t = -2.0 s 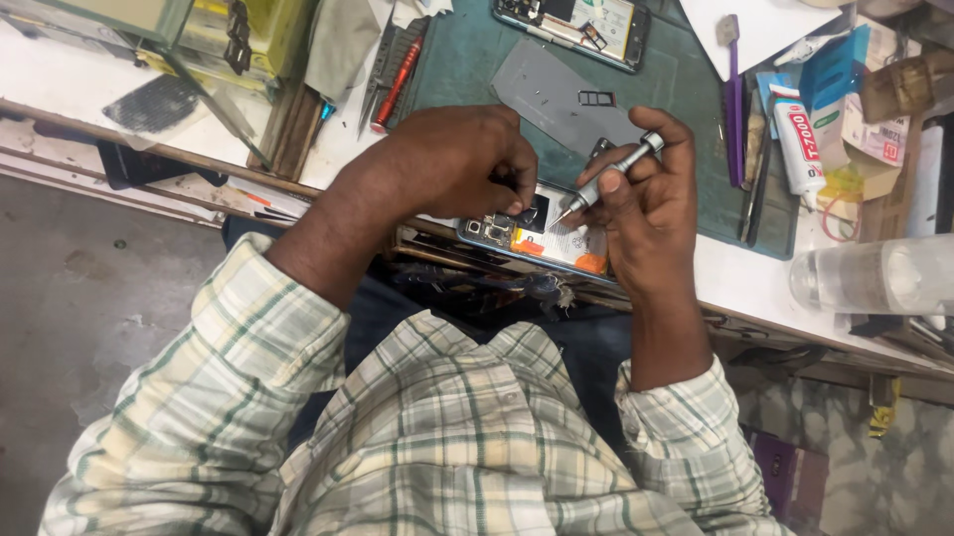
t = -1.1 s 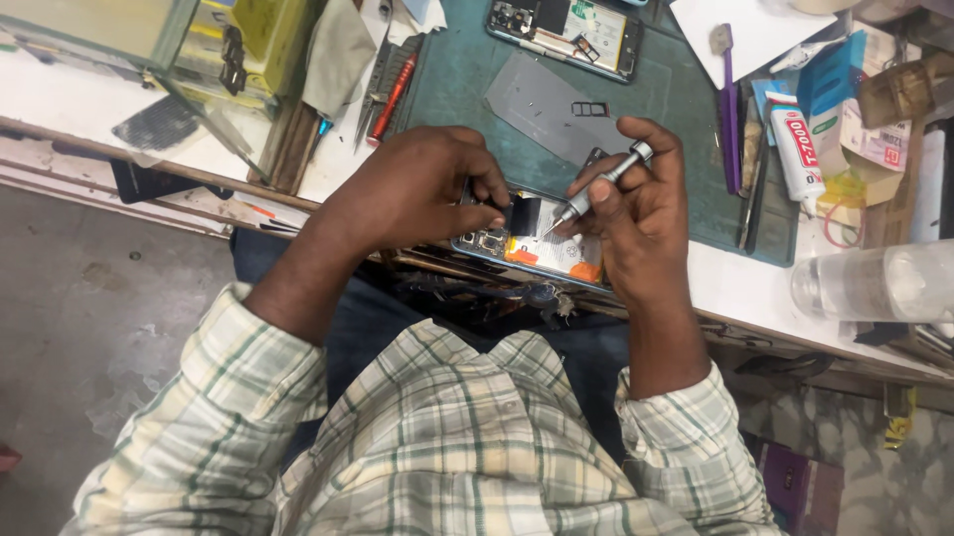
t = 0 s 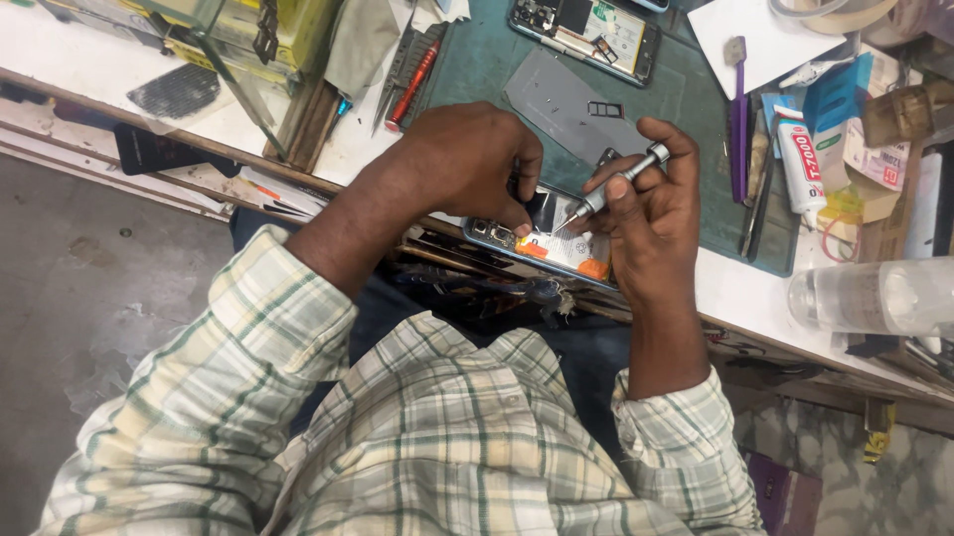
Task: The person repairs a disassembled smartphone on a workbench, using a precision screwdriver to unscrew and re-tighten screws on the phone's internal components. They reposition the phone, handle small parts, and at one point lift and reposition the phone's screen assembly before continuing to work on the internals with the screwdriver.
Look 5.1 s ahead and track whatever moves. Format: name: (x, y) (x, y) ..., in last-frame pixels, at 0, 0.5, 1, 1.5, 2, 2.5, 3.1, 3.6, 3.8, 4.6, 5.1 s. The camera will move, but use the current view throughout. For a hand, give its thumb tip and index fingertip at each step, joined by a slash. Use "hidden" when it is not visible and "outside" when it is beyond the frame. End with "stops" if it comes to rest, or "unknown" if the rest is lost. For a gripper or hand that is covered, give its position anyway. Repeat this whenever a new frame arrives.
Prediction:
silver precision screwdriver: (614, 186) (613, 183) (704, 170) (701, 184) (709, 179) (690, 183) stops
left hand: (516, 235)/(510, 194) (509, 208)/(510, 193) (496, 242)/(507, 191) (493, 277)/(506, 182) (496, 276)/(506, 182) (496, 272)/(509, 181) (509, 279)/(521, 186) stops
right hand: (615, 177)/(646, 123) (613, 174)/(648, 119) (691, 164)/(739, 141) (690, 188)/(723, 167) (697, 188)/(732, 180) (684, 187)/(705, 186) (547, 261)/(541, 230) (545, 260)/(550, 245) (540, 254)/(551, 246) (551, 247)/(556, 239) (552, 245)/(552, 237)

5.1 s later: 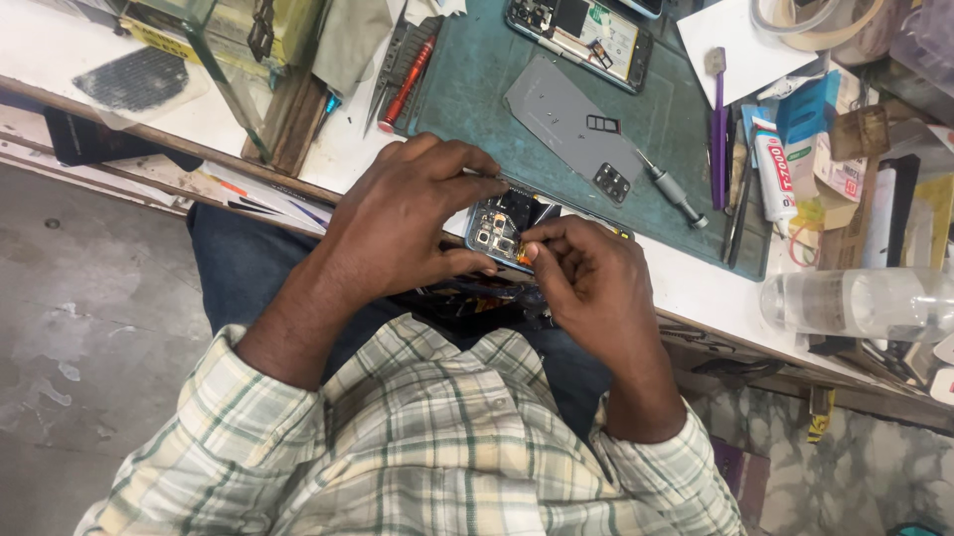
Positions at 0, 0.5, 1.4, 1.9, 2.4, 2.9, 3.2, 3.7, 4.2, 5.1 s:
silver precision screwdriver: (669, 188) (669, 188) (669, 188) (669, 188) (669, 188) (669, 188) (669, 188) (675, 194) (551, 312) (544, 328)
left hand: (486, 276)/(500, 187) (486, 280)/(501, 187) (487, 278)/(502, 187) (481, 279)/(501, 189) (481, 277)/(494, 191) (477, 282)/(491, 191) (474, 283)/(490, 193) (483, 287)/(495, 187) (474, 309)/(473, 278) (462, 312)/(466, 299)
right hand: (530, 248)/(530, 240) (532, 259)/(525, 246) (533, 270)/(528, 249) (531, 283)/(523, 262) (526, 277)/(516, 251) (622, 218)/(630, 201) (663, 218)/(685, 186) (673, 212)/(684, 198) (553, 329)/(567, 305) (547, 343)/(560, 318)

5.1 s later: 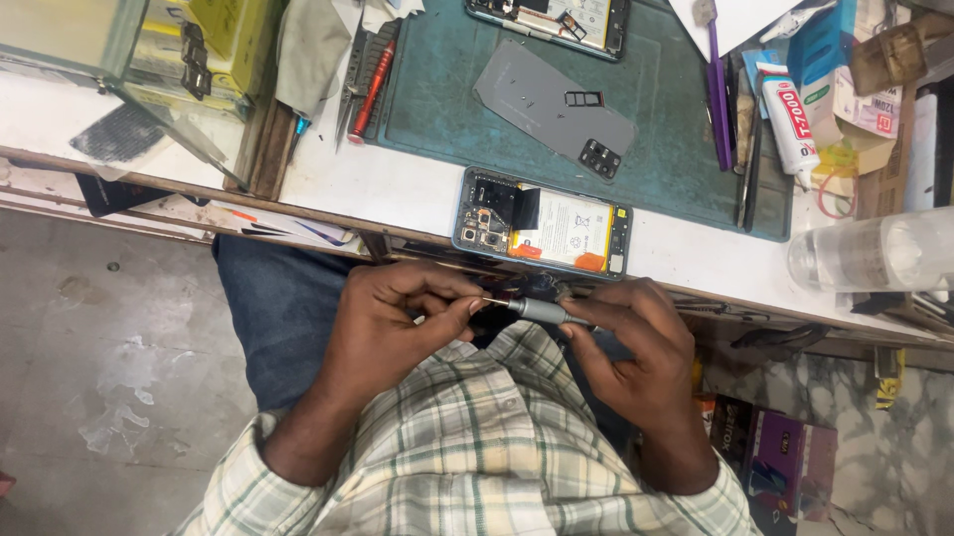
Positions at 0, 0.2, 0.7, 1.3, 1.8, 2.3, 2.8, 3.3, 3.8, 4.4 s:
silver precision screwdriver: (543, 311) (541, 312) (537, 320) (543, 321) (538, 319) (536, 319) (536, 315) (538, 319) (538, 326) (564, 340)
left hand: (470, 304)/(472, 290) (468, 307)/(469, 295) (471, 323)/(473, 301) (456, 309)/(461, 271) (462, 312)/(469, 266) (470, 322)/(475, 286) (465, 320)/(466, 279) (464, 319)/(465, 280) (469, 328)/(479, 291) (484, 342)/(501, 309)
right hand: (561, 326)/(570, 300) (561, 327)/(571, 301) (565, 336)/(561, 308) (574, 332)/(576, 303) (568, 331)/(569, 302) (566, 332)/(564, 305) (569, 327)/(568, 298) (567, 332)/(567, 303) (565, 339)/(562, 316) (576, 351)/(574, 326)

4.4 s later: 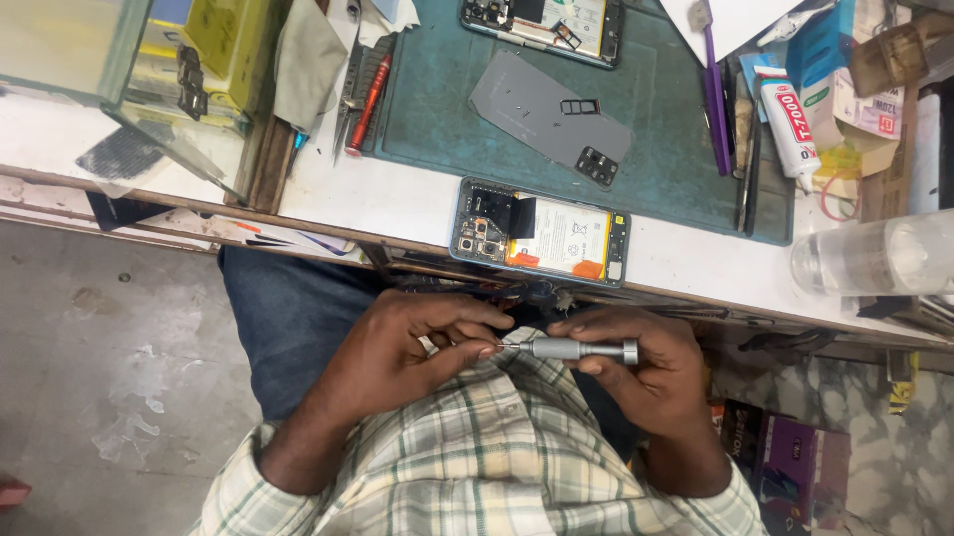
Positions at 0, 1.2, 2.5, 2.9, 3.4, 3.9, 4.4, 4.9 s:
silver precision screwdriver: (566, 348) (575, 344) (744, 192) (747, 191) (744, 190) (739, 190) (732, 193) (725, 191)
left hand: (488, 351)/(504, 317) (500, 354)/(517, 316) (450, 261)/(474, 279) (450, 264)/(473, 282) (469, 269)/(500, 286) (490, 112)/(493, 92) (503, 33)/(496, 10) (511, 31)/(512, 15)
right hand: (582, 360)/(579, 333) (596, 352)/(588, 328) (782, 192)/(762, 182) (784, 192)/(766, 177) (780, 191)/(767, 171) (776, 194)/(767, 170) (769, 196)/(759, 171) (762, 194)/(754, 167)

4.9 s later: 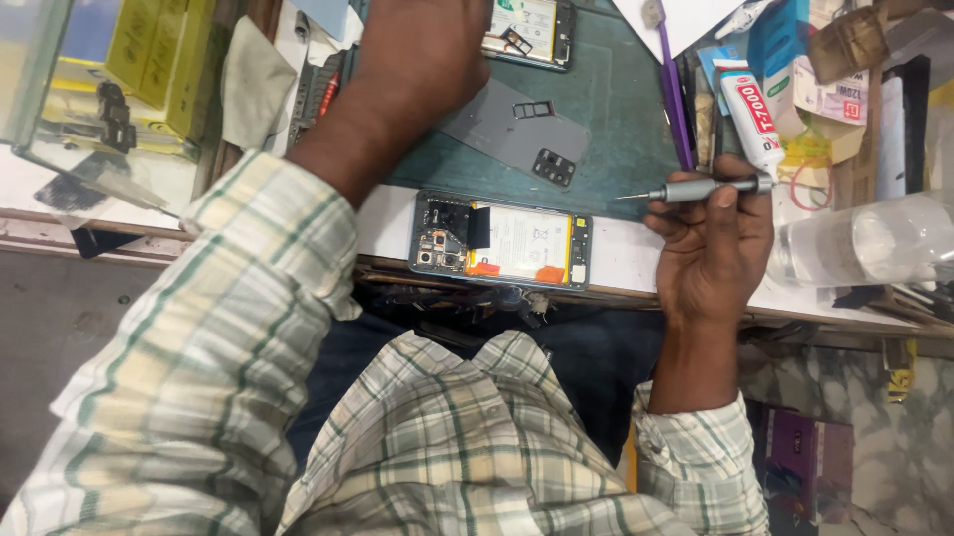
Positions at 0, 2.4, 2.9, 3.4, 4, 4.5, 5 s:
silver precision screwdriver: (695, 189) (691, 204) (695, 207) (720, 179) (589, 158) (541, 170) (546, 188)
right hand: (730, 191)/(723, 164) (726, 203)/(714, 180) (730, 207)/(720, 184) (755, 184)/(760, 154) (603, 149)/(649, 82) (548, 171)/(577, 108) (549, 190)/(574, 128)

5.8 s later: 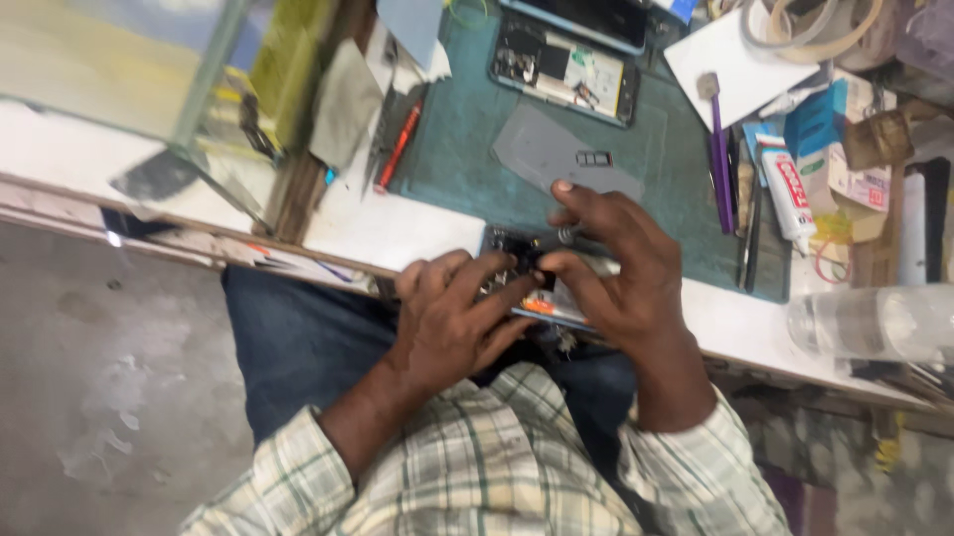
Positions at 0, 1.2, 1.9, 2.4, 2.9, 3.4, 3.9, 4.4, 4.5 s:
silver precision screwdriver: (563, 235) (541, 243) (532, 238) (628, 186) (629, 140) (600, 131) (589, 133) (629, 164) (627, 198)
left hand: (530, 321)/(536, 279) (514, 315)/(526, 277) (513, 316)/(522, 273) (524, 317)/(530, 269) (519, 320)/(527, 276) (508, 317)/(504, 262) (507, 315)/(499, 259) (506, 327)/(479, 243) (500, 321)/(472, 241)
right hand: (550, 251)/(568, 190) (539, 260)/(540, 203) (522, 251)/(533, 201) (594, 205)/(658, 131) (600, 154)/(661, 86) (585, 137)/(619, 117) (571, 141)/(599, 117) (619, 169)/(660, 125) (616, 206)/(665, 153)

